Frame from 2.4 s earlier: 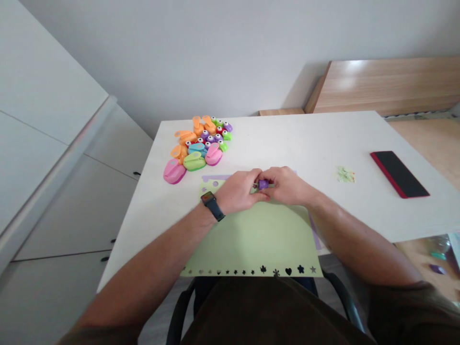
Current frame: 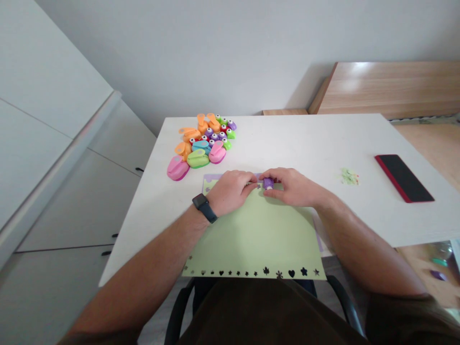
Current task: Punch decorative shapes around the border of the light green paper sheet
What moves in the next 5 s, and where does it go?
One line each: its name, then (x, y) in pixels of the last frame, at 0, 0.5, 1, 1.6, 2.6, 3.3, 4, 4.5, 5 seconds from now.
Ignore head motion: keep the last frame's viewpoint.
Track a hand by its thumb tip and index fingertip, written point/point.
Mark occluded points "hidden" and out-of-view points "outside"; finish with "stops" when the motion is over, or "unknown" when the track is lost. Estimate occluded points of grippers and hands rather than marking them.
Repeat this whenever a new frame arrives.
left hand: (257, 185)/(258, 185) (255, 184)/(255, 186) (255, 184)/(255, 186) (255, 184)/(256, 186) (255, 184)/(255, 186) (253, 183)/(252, 184) (253, 183)/(251, 185) (250, 182)/(248, 184) (250, 182)/(247, 184)
right hand: (266, 192)/(259, 181) (271, 188)/(264, 178) (269, 189)/(262, 178) (264, 194)/(257, 181) (262, 190)/(257, 182) (264, 180)/(257, 180) stops

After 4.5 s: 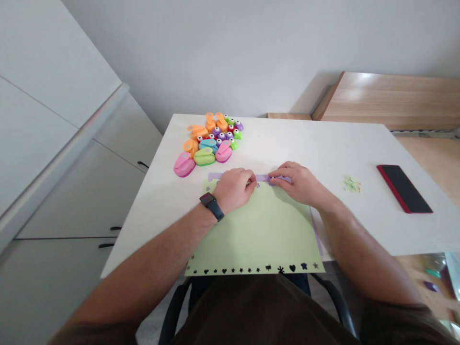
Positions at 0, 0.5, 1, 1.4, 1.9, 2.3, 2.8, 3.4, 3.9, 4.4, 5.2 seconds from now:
left hand: (256, 183)/(253, 185) (255, 183)/(253, 185) (256, 183)/(253, 184) (255, 180)/(252, 180) (255, 179)/(253, 180) (255, 177)/(254, 178) (258, 172)/(256, 173) (255, 184)/(253, 182) stops
right hand: (273, 180)/(268, 178) (271, 182)/(265, 179) (274, 174)/(270, 175) (272, 174)/(276, 178) (272, 175)/(276, 179) (272, 174)/(278, 180) (272, 175)/(278, 181) (273, 183)/(272, 180) stops

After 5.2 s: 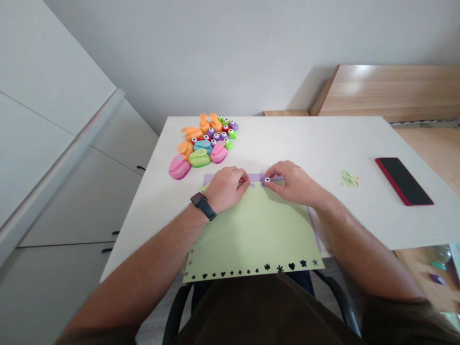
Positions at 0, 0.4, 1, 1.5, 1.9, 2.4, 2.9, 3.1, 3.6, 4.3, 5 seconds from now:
small purple craft punch: (267, 180) (266, 181) (267, 181) hidden hidden hidden (268, 182) (265, 180) (266, 178) (270, 170) (276, 165)
left hand: (249, 182)/(247, 184) (249, 180)/(247, 181) (273, 161)/(264, 168) (274, 161)/(265, 169) (274, 162)/(265, 169) (275, 164)/(265, 171) (274, 159)/(265, 168) (266, 158)/(259, 168) (253, 187)/(252, 182) (251, 187)/(250, 188) (253, 190)/(249, 191)
right hand: (269, 183)/(267, 180) (269, 176)/(270, 178) (268, 176)/(275, 181) (268, 177)/(268, 181) (267, 177)/(268, 182) (267, 177)/(268, 183) (267, 177)/(269, 184) (266, 175)/(270, 184) (265, 181)/(262, 177) (270, 170)/(267, 167) (279, 157)/(275, 166)

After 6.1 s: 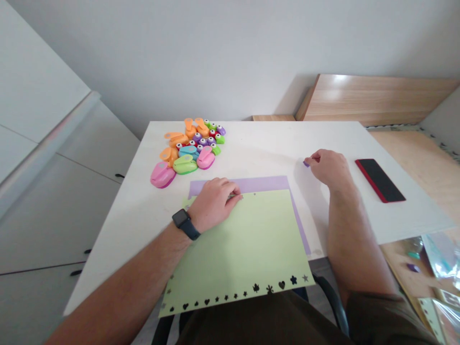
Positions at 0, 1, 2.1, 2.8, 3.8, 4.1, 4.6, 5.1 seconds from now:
small purple craft punch: (307, 162) (303, 158) (317, 157) (283, 158) (269, 159) (267, 155) (294, 142) (305, 145)
right hand: (306, 161)/(310, 163) (306, 155)/(307, 158) (320, 153)/(320, 159) (287, 153)/(285, 161) (272, 158)/(271, 156) (271, 155)/(271, 152) (295, 141)/(297, 139) (305, 142)/(312, 135)

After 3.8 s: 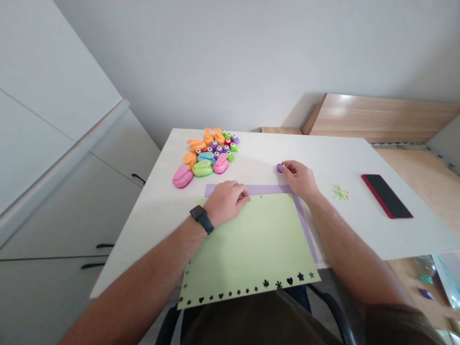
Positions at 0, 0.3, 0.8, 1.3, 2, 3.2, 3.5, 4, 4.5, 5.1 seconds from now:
small purple craft punch: (280, 168) (280, 164) (303, 154) (313, 157) hidden (318, 158) stops
small lime green craft punch: (234, 148) (234, 148) (234, 148) (234, 148) (234, 148) (234, 148) (234, 148) (257, 162) (273, 177) (271, 183)
right hand: (282, 168)/(281, 166) (282, 165)/(281, 162) (303, 153)/(305, 152) (313, 155)/(319, 148) (298, 148)/(303, 143) (235, 148)/(238, 142) (235, 150)/(237, 147) (262, 169)/(262, 157) (279, 178)/(276, 170) (272, 191)/(265, 179)

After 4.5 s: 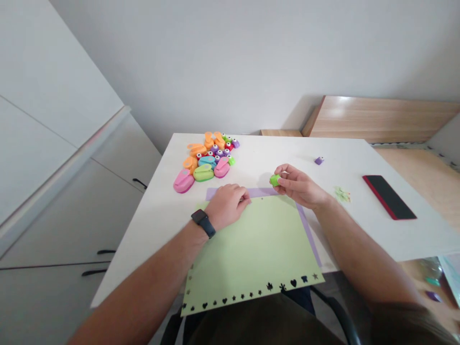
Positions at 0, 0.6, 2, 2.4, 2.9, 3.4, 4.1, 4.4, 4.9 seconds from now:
small lime green craft punch: (275, 180) (273, 187) (270, 196) stops
right hand: (281, 181)/(277, 173) (274, 194)/(266, 182) (269, 205)/(263, 193) (269, 205)/(265, 196) stops

